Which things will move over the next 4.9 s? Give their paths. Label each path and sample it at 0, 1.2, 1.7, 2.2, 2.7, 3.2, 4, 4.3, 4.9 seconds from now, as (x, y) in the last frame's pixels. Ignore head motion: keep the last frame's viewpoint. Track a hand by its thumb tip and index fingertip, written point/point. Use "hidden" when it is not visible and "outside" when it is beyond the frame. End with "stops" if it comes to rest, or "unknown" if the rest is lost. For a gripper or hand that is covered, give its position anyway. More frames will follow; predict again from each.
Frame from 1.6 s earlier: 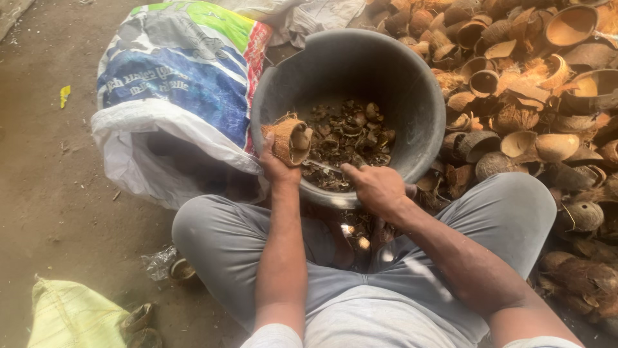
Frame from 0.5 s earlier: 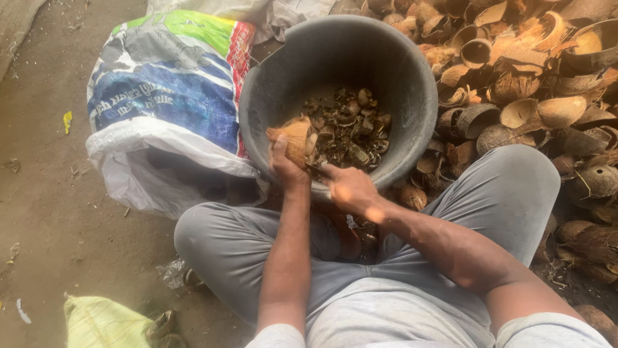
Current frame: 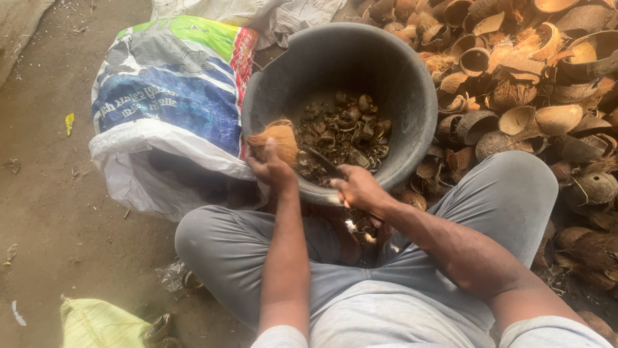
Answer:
knife with dark blade: (326, 165) (336, 147) (336, 142) (347, 141) (358, 126) (370, 113) (423, 103) (407, 95) (328, 142)
large hairy coconut shell: (276, 141) (288, 143) (298, 147) (298, 138) (262, 126) (342, 135) hidden hidden hidden
small shallow coconut shell piece: hidden hidden hidden hidden hidden hidden hidden (352, 135) (308, 144)
left hand: (266, 138)/(251, 138) (262, 139)/(275, 130) (282, 137)/(291, 130) (291, 130)/(290, 117) (235, 122)/(241, 111) (305, 134)/(323, 129) (354, 152)/(348, 150) (340, 131)/(337, 136) (291, 136)/(309, 127)
right hand: (333, 183)/(337, 169) (351, 157)/(352, 152) (360, 147)/(348, 134) (363, 143)/(370, 149) (370, 137)/(366, 132) (364, 137)/(365, 134) (407, 115)/(406, 113) (392, 109)/(394, 103) (320, 158)/(322, 157)

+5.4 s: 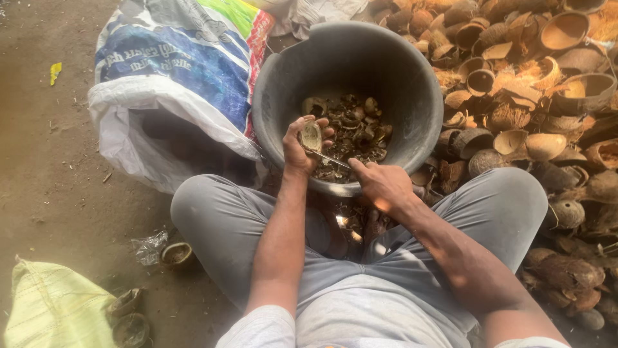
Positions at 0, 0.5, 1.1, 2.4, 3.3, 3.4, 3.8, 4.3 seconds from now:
knife with dark blade: (338, 162) (331, 165) (332, 165) (342, 152) (335, 162) (338, 165) (333, 157) (369, 136)
small shallow coconut shell piece: (310, 136) (311, 140) (316, 137) (311, 141) (323, 139) (323, 144) (305, 133) (315, 135)
left hand: (301, 118)/(313, 114) (306, 122)/(309, 123) (302, 124)/(304, 125) (304, 125)/(305, 123) (316, 125)/(322, 124) (315, 125)/(320, 122) (297, 131)/(301, 126) (298, 117)/(311, 110)
right hand: (367, 176)/(354, 157) (346, 176)/(345, 172) (329, 170)/(335, 164) (348, 164)/(355, 171) (355, 172)/(357, 179) (350, 176)/(352, 179) (342, 169)/(337, 177) (372, 150)/(377, 154)

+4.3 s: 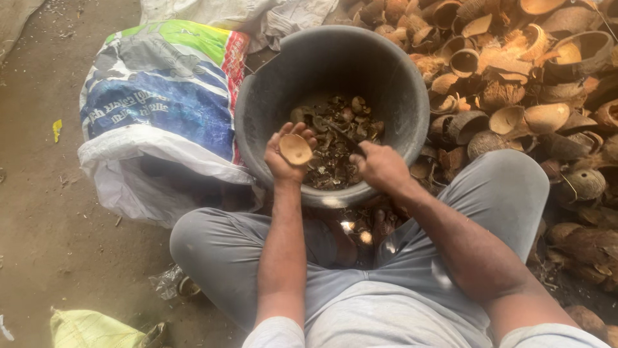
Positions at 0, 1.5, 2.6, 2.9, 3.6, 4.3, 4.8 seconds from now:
knife with dark blade: (348, 141) (403, 113) (542, 83) (568, 87) (402, 89) (291, 130) (298, 126)
orange-brown coconut shell cup: hidden (400, 192) (421, 184) (436, 177) hidden hidden hidden
left hand: (275, 134)/(287, 124) (400, 191)/(394, 189) (412, 181)/(418, 183) (409, 169)/(426, 168) (258, 109)/(261, 104) (177, 171)/(171, 173) (197, 178)/(162, 191)
right hand: (352, 155)/(359, 157) (399, 130)/(411, 118) (513, 94)/(511, 89) (532, 88)/(532, 82) (388, 104)/(390, 94) (309, 145)/(306, 128) (309, 141)/(312, 127)

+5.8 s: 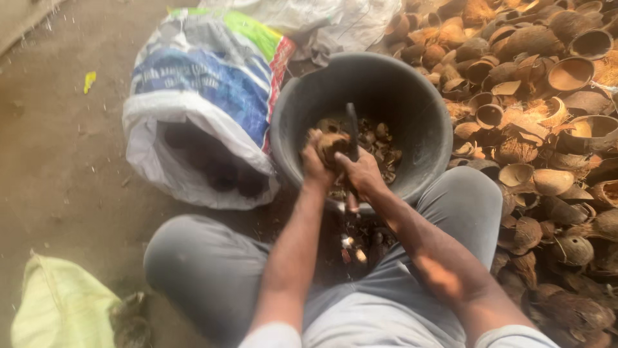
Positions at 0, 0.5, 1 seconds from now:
knife with dark blade: (353, 140) (352, 133) (372, 123)
dark coconut shell with dried flesh: (333, 148) (305, 135) (311, 123)
left hand: (318, 135)/(337, 133) (286, 135)/(312, 120) (305, 119)/(301, 118)
right hand: (342, 152)/(339, 149) (337, 160)/(342, 146) (352, 140)/(354, 140)

